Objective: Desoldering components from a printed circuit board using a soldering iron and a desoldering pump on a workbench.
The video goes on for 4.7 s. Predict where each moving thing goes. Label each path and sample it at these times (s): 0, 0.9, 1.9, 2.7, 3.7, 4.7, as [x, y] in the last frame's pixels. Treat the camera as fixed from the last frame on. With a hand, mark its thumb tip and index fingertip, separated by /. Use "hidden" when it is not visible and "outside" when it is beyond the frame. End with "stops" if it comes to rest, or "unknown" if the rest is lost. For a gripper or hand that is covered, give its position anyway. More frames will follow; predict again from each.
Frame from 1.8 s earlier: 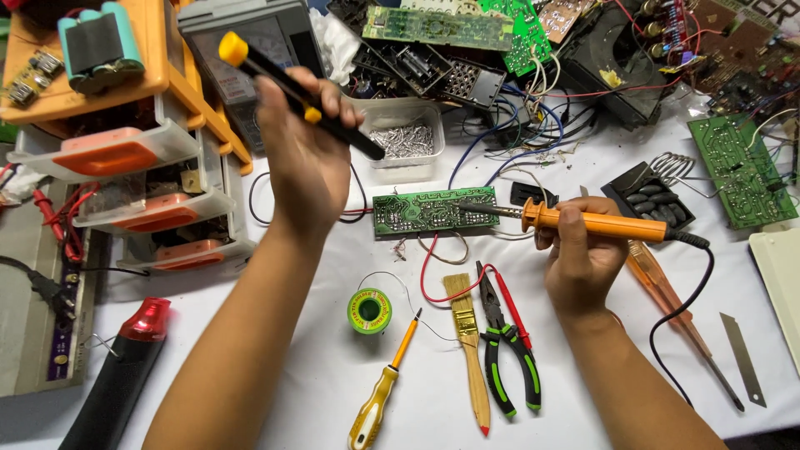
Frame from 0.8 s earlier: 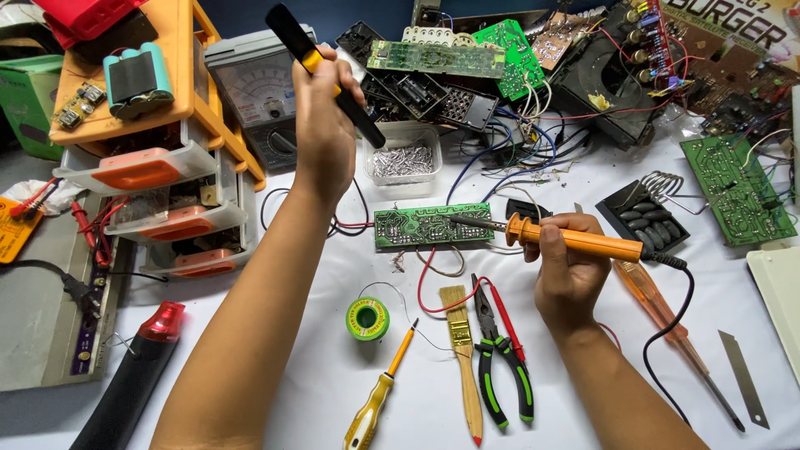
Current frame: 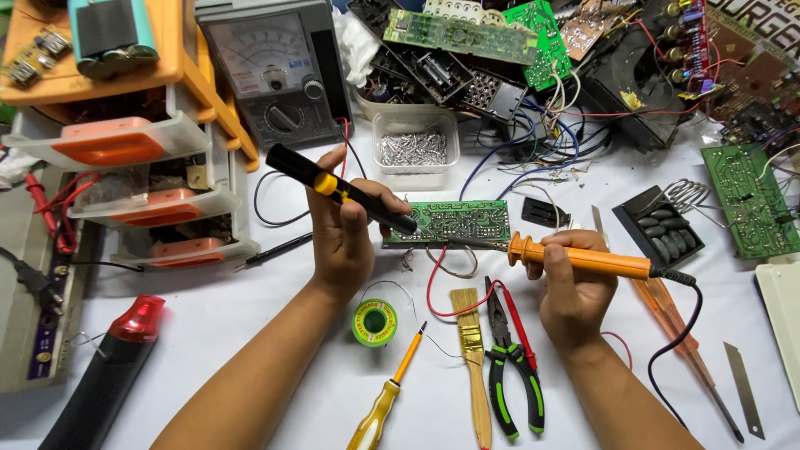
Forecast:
black and yellow desoldering pump: [341, 190] [356, 190] [363, 194] [371, 199] [384, 204] [354, 126]
orange soldering iron: [558, 256] [550, 260] [548, 259] [549, 258] [549, 258] [615, 246]
left hand: [347, 209]/[346, 155] [362, 208]/[355, 151] [372, 214]/[358, 153] [384, 217]/[370, 153] [399, 227]/[384, 159] [320, 122]/[370, 121]
right hand: [557, 246]/[549, 246] [546, 250]/[539, 251] [543, 249]/[539, 251] [545, 248]/[539, 251] [543, 250]/[540, 250] [614, 234]/[609, 237]

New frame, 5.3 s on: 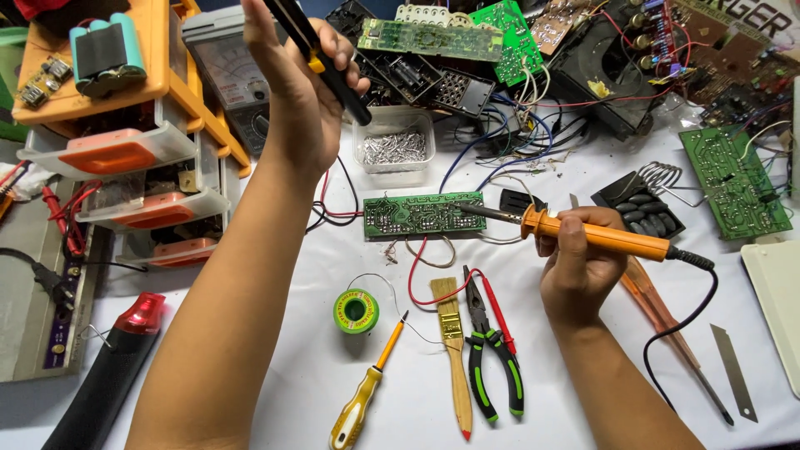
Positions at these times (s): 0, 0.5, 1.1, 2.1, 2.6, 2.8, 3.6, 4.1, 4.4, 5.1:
black and yellow desoldering pump: [318, 54] [311, 61] [301, 64] [267, 188] [235, 188] [224, 178] [222, 133] [240, 133] [250, 130] [255, 119]
orange soldering iron: [575, 231] [569, 231] [566, 232] [444, 222] [441, 218] [435, 189] [419, 134] [419, 140] [423, 149] [426, 150]
left hand: [249, 18]/[328, 58] [272, 35]/[324, 71] [272, 47]/[312, 65] [202, 154]/[248, 172] [167, 160]/[218, 175] [163, 152]/[211, 167] [162, 104]/[206, 123] [182, 101]/[226, 123] [195, 94]/[234, 118] [196, 107]/[233, 80]
right hand: [571, 219]/[565, 222] [565, 220]/[561, 225] [561, 221]/[557, 223] [400, 237]/[419, 219] [391, 226]/[410, 213] [384, 188]/[402, 176] [375, 152]/[392, 126] [383, 156]/[396, 135] [387, 166]/[399, 143] [387, 168]/[405, 142]

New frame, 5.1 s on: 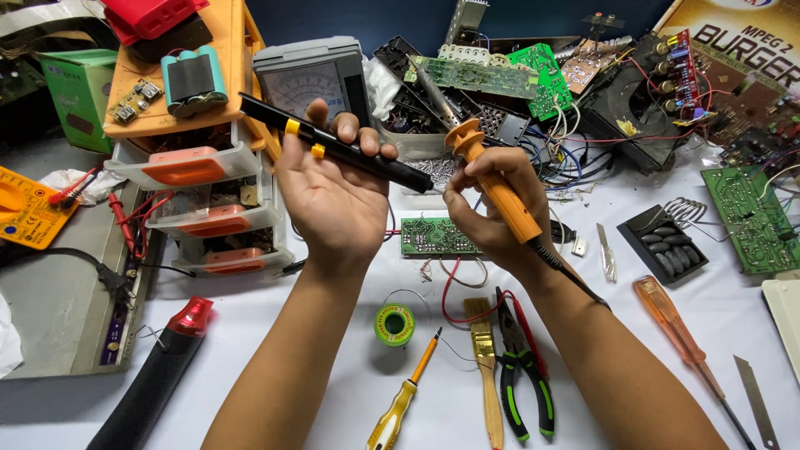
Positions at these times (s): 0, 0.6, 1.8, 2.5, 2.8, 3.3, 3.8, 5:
black and yellow desoldering pump: [338, 145] [326, 129] [280, 141] [326, 129] [355, 102] [384, 121] [353, 193] [363, 214]
orange soldering iron: [489, 180] [498, 175] [458, 142] [610, 242] [614, 269] [611, 254] [597, 255] [553, 266]
left hand: [290, 133]/[322, 111] [287, 122]/[311, 90] [254, 134]/[267, 110] [249, 112]/[331, 139] [343, 89]/[361, 98] [405, 128]/[408, 118] [348, 205]/[361, 176] [367, 227]/[386, 205]
right hand: [449, 194]/[471, 173] [455, 193]/[485, 166] [445, 144]/[443, 138] [578, 229]/[593, 222] [586, 253]/[599, 250] [590, 254]/[600, 228] [601, 250]/[575, 233] [543, 259]/[531, 259]

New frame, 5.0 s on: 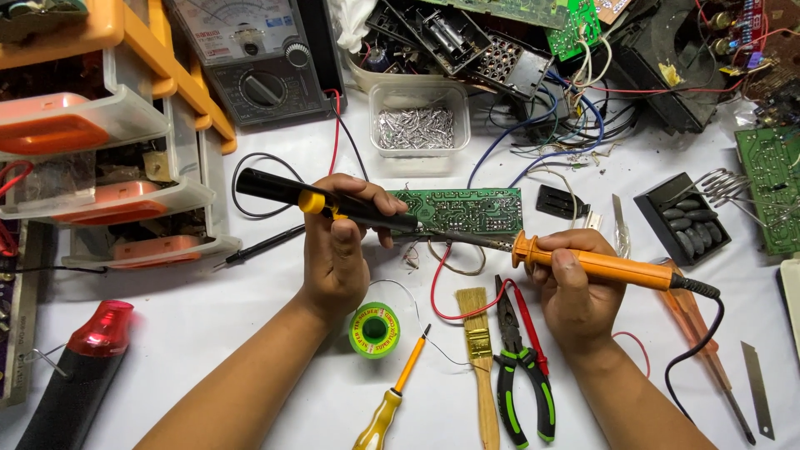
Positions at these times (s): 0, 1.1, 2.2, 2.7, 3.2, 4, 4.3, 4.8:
black and yellow desoldering pump: [328, 204] [327, 191] [347, 199] [351, 199] [349, 198] [349, 198] [352, 197] [364, 201]
orange soldering iron: [574, 261] [569, 275] [569, 276] [568, 277] [566, 286] [557, 298] stops
left hand: [334, 225]/[361, 187] [335, 218]/[355, 165] [359, 228]/[375, 188] [363, 226]/[378, 188] [362, 227]/[377, 187] [359, 226]/[376, 189] [365, 225]/[379, 188] [382, 229]/[393, 190]
right hand: [562, 252]/[545, 249] [558, 269]/[542, 263] [559, 272]/[542, 265] [556, 272]/[540, 265] [557, 281]/[541, 270] [538, 288]/[529, 279] stops

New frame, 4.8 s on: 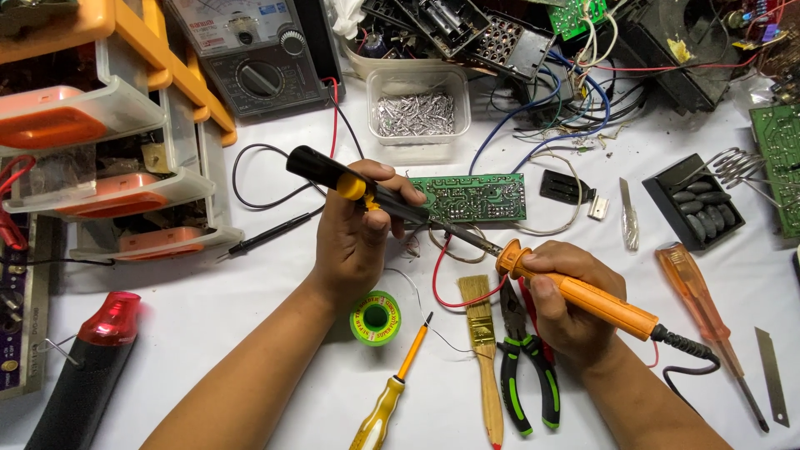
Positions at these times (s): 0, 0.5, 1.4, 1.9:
black and yellow desoldering pump: [360, 189] [361, 185] [378, 3] outside
orange soldering iron: [560, 284] [572, 283] [621, 281] [626, 278]
left hand: [377, 216]/[389, 178] [368, 208]/[386, 177] outside outside
right hand: [542, 272]/[531, 263] [556, 274]/[545, 266] [602, 270]/[584, 256] [612, 270]/[592, 254]

